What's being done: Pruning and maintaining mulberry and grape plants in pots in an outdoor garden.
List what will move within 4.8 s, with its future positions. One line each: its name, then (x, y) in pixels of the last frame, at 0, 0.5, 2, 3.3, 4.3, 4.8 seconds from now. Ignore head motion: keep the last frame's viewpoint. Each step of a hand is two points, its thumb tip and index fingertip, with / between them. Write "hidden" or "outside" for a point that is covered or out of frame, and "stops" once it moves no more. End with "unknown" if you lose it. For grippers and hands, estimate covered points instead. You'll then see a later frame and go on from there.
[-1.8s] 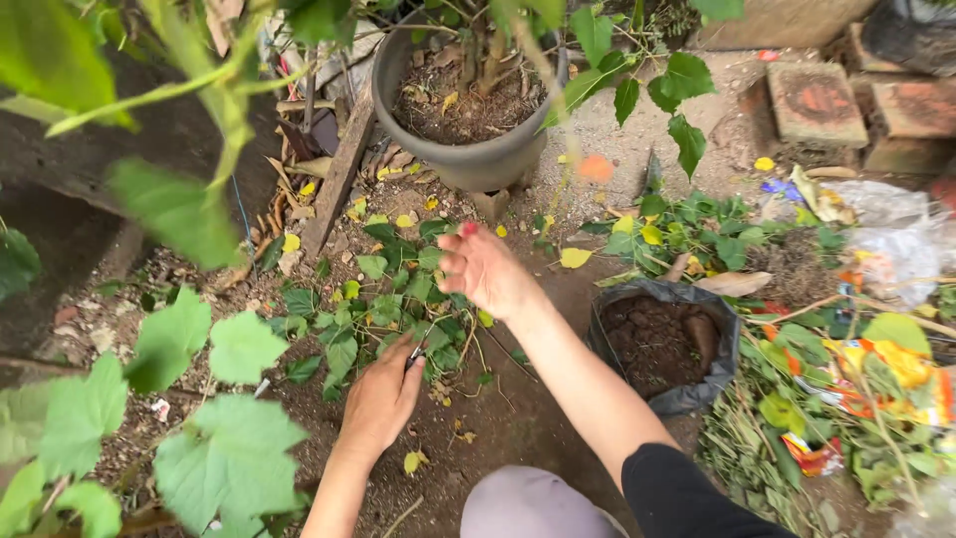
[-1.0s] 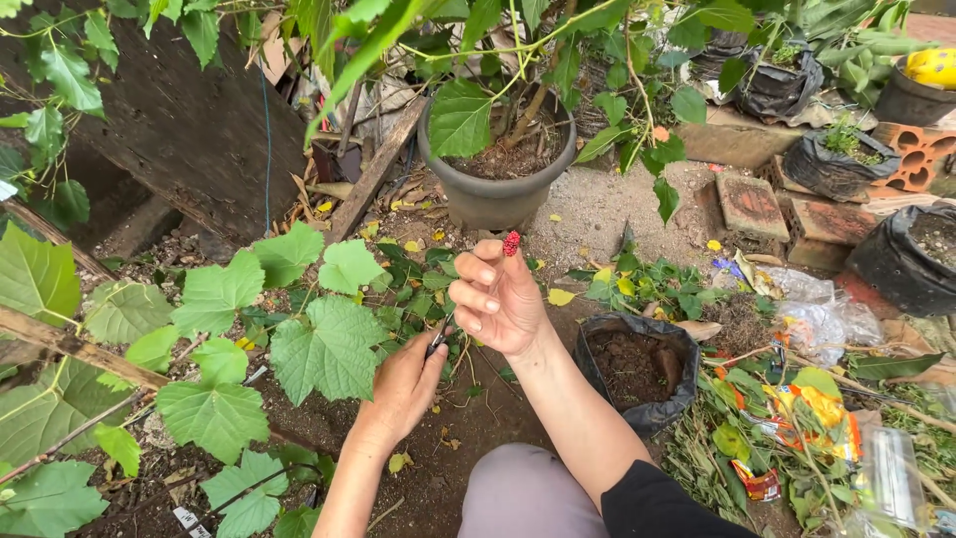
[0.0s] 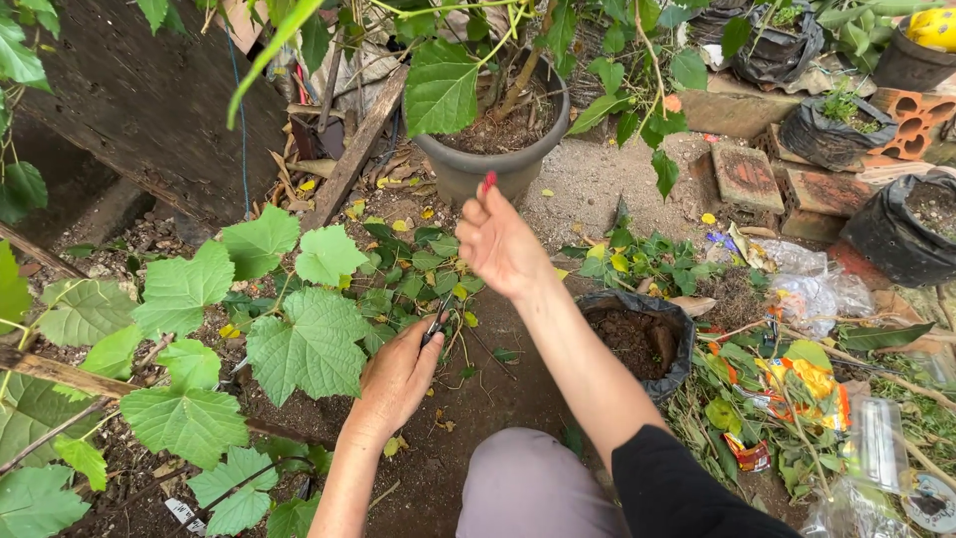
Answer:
small black-handled scissors: (438, 321) (443, 320) (385, 376) (200, 490) (183, 474) (207, 486)
red mulberry: (488, 181) (499, 136) hidden hidden hidden hidden
left hand: (439, 336)/(438, 315) (445, 331)/(441, 315) (334, 460)/(334, 382) outside outside outside
right hand: (494, 187)/(482, 195) (498, 140)/(498, 142) (443, 319)/(438, 320) (263, 504)/(259, 448) (205, 496)/(230, 452) (230, 513)/(246, 482)

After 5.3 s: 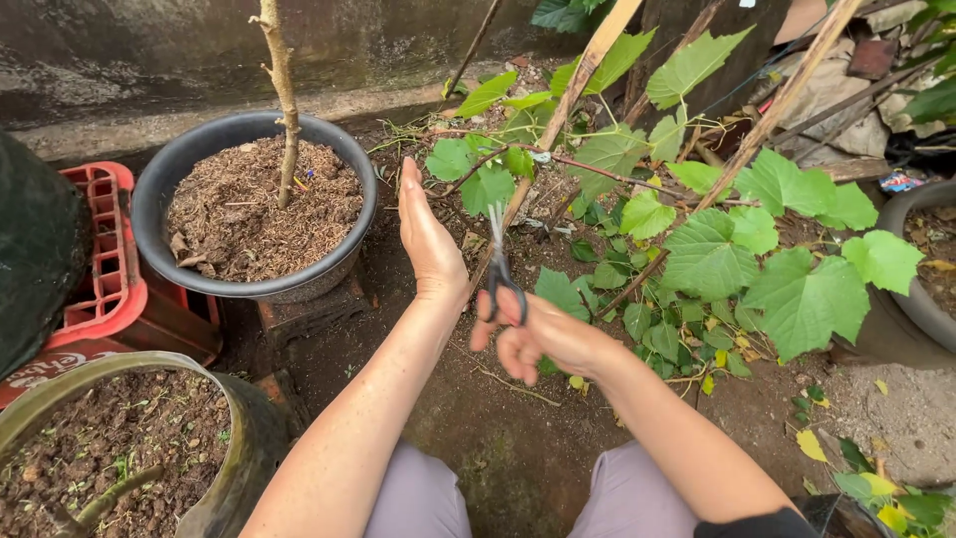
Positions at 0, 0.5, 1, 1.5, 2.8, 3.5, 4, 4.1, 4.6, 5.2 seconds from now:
small black-handled scissors: (499, 263) (470, 212) (464, 197) (465, 195) (429, 232) (435, 209) (397, 140) (383, 61) outside outside
left hand: (406, 184)/(405, 160) (369, 166)/(368, 138) (388, 160)/(392, 130) (401, 170)/(406, 138) (403, 172)/(384, 127) (409, 166)/(390, 120) (219, 26)/outside outside outside outside
right hand: (505, 293)/(485, 315) (483, 214)/(439, 257) (473, 202)/(418, 238) (470, 201)/(431, 232) (406, 279)/(406, 261) (426, 248)/(415, 258) (384, 192)/(418, 200) (369, 111)/(414, 140) (364, 16)/(430, 62) (408, 11)/(464, 45)

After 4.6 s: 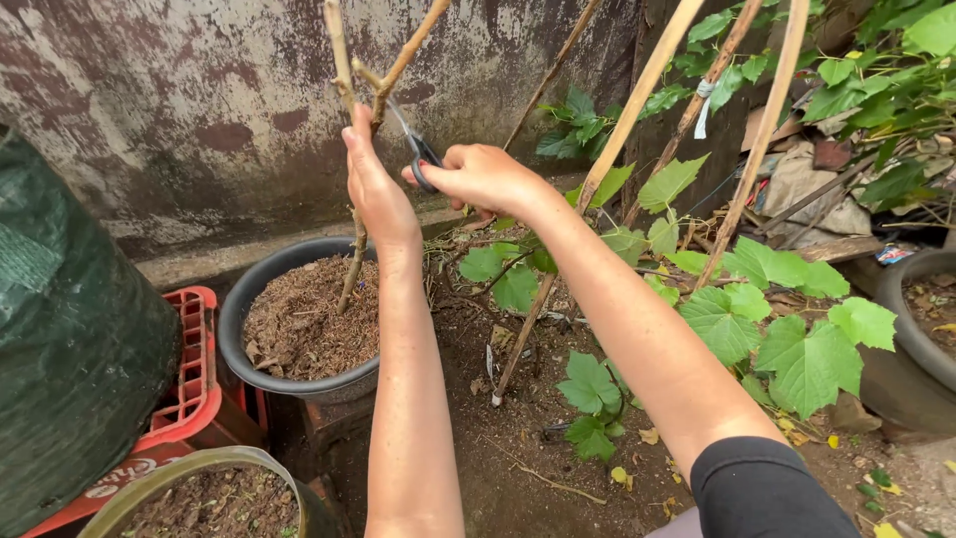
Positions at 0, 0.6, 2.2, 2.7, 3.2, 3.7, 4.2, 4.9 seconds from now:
small black-handled scissors: (414, 143) (444, 136) (534, 122) (618, 234) (571, 270) (477, 321) (419, 321) (386, 283)
left hand: (346, 134)/(356, 103) (384, 131)/(398, 101) (378, 125)/(366, 76) unknown
right hand: (409, 172)/(455, 197) (439, 165)/(481, 183) (526, 144)/(524, 185) (637, 278)/(605, 298) (580, 306)/(554, 320) (483, 353)/(489, 377) (418, 335)/(433, 370) (381, 291)/(397, 330)

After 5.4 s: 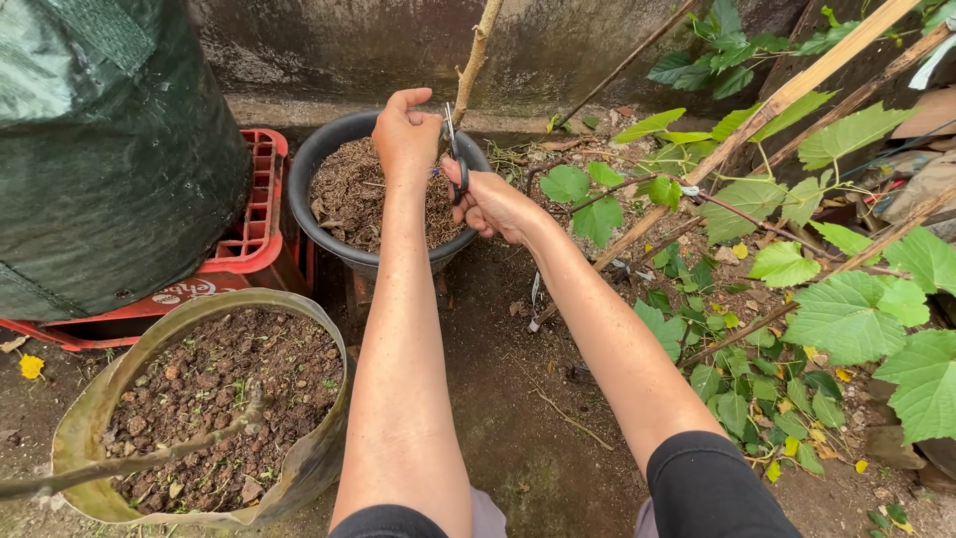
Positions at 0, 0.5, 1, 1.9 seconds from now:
small black-handled scissors: (454, 152) (437, 126) (435, 103) (453, 93)
left hand: (436, 119)/(426, 94) (370, 122)/(367, 100) (356, 131)/(349, 116) (364, 111)/(349, 96)
right hand: (445, 160)/(454, 198) (432, 131)/(418, 179) (434, 92)/(410, 144) (466, 100)/(433, 148)

